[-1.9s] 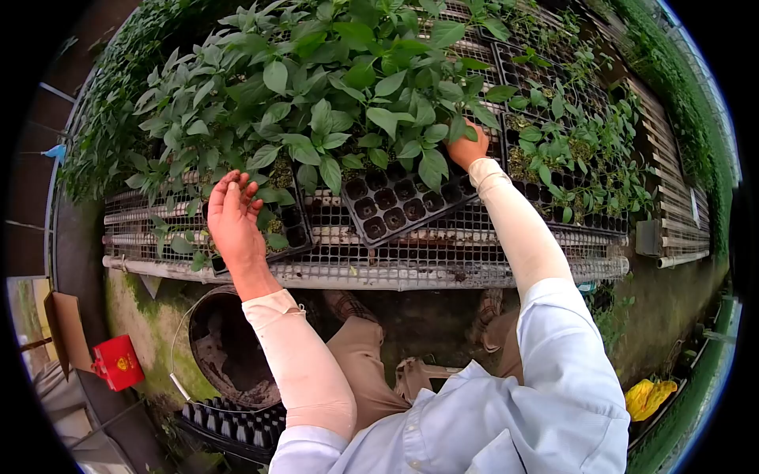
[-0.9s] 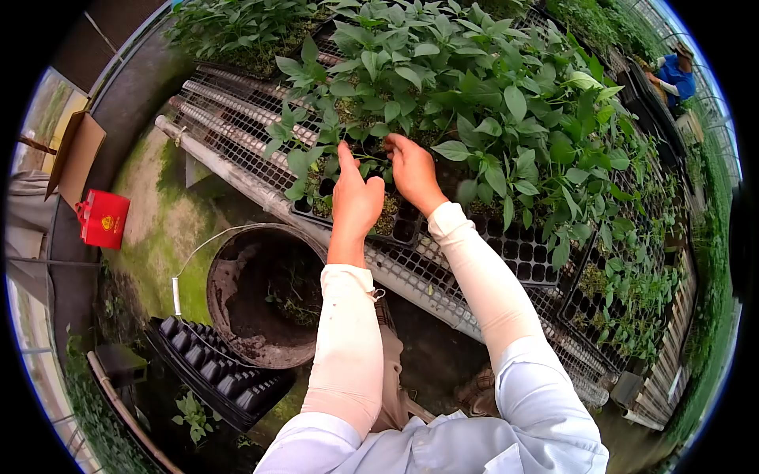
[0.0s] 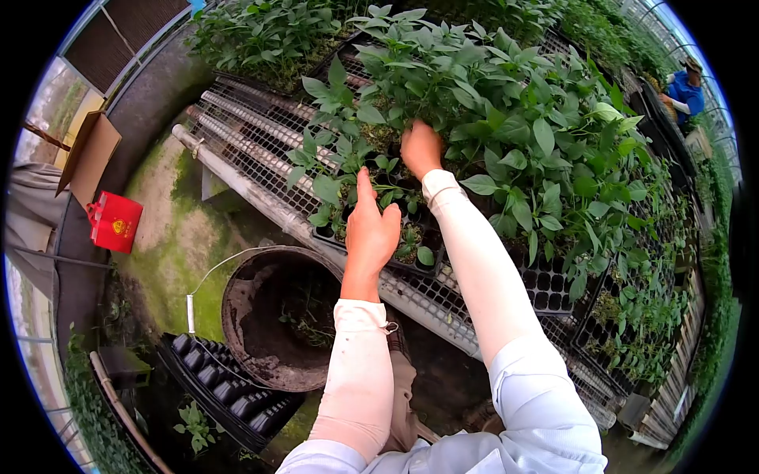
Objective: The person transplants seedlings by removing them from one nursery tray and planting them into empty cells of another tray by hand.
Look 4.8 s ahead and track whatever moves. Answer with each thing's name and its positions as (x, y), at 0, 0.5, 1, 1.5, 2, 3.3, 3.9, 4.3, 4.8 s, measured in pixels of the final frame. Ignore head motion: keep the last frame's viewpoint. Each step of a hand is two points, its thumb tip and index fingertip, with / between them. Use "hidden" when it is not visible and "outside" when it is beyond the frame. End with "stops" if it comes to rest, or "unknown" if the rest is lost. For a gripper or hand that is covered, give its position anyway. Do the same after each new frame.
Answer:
large leafy pepper seedling: (421, 89) (440, 103) (586, 287) (589, 241) (598, 252) (586, 244) stops
bunch of slender pepper seedlings: hidden hidden hidden hidden hidden hidden (341, 108) (330, 99) (296, 72)
left hand: (392, 208)/(361, 173) (398, 204)/(370, 173) (494, 237)/(490, 228) (532, 263)/(527, 252) (546, 279)/(544, 267) (548, 285)/(547, 281) (416, 157)/(418, 150) (359, 132)/(353, 120) (350, 93)/(350, 104)
right hand: (402, 128)/(409, 130) (414, 146)/(415, 143) (543, 305)/(536, 297) (575, 268)/(577, 257) (592, 266)/(593, 265) (574, 277)/(576, 270) (549, 310)/(551, 298) (517, 307)/(513, 300) (515, 309)/(511, 301)

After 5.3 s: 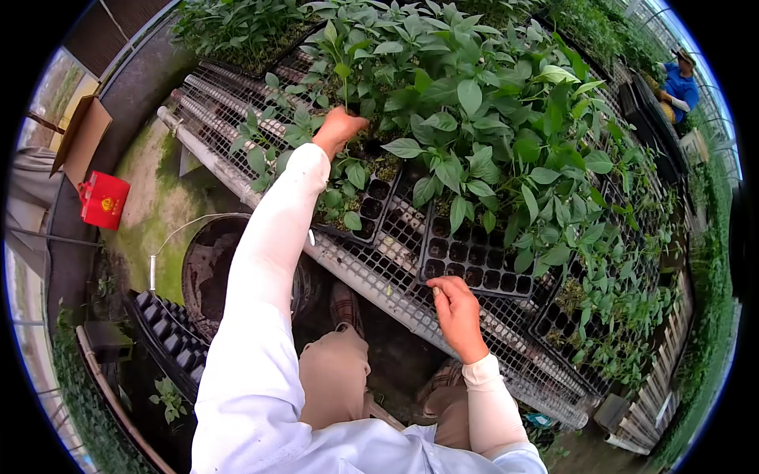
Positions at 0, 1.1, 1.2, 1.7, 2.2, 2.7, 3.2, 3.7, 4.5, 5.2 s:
bunch of slender pepper seedlings: (342, 69) (341, 72) (348, 70) (357, 59) (367, 55) (389, 61) (329, 23) (549, 223) (523, 201) (501, 188)
left hand: (369, 118)/(361, 121) (375, 112)/(378, 106) (374, 105)/(373, 99) (372, 107)/(369, 103) (381, 97)/(380, 89) (381, 112)/(383, 107) (370, 71)/(370, 69) (508, 263)/(501, 257) (487, 235)/(488, 225) (484, 214)/(487, 202)
right hand: (438, 292)/(434, 284) (432, 294)/(427, 286) (433, 293)/(428, 285) (432, 292)/(427, 285) (432, 294)/(428, 287) (434, 294)/(430, 288) (447, 297)/(445, 290) (526, 289)/(530, 258) (512, 272)/(511, 256) (495, 266)/(497, 255)

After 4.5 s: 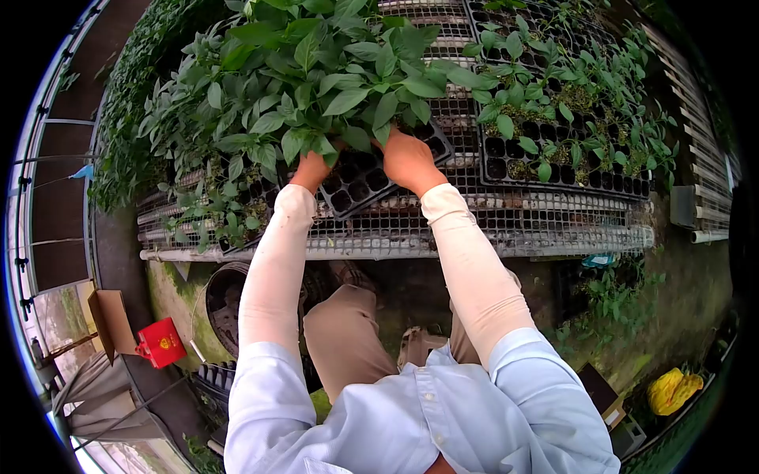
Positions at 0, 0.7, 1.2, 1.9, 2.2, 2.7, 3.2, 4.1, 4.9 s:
bunch of slender pepper seedlings: (318, 101) (297, 111) (309, 118) (303, 124) (296, 126) (297, 118) stops
black nursery tray with mossy cells and seedlings: (219, 160) (219, 160) (219, 160) (219, 160) (219, 160) (219, 160) (219, 160) (220, 171) (208, 182)
left hand: (346, 143)/(344, 134) (330, 131)/(325, 121) (324, 151)/(320, 145) (333, 164)/(334, 153) (314, 174)/(317, 165) (253, 152)/(250, 151) (275, 184)/(280, 179) (257, 158)/(254, 150) (234, 201)/(229, 188)
right hand: (390, 151)/(378, 139) (379, 158)/(376, 147) (368, 167)/(356, 154) (363, 167)/(346, 144) (362, 167)/(348, 140) (363, 169)/(349, 139) (337, 179)/(327, 156) (331, 185)/(320, 167) (333, 183)/(323, 164)

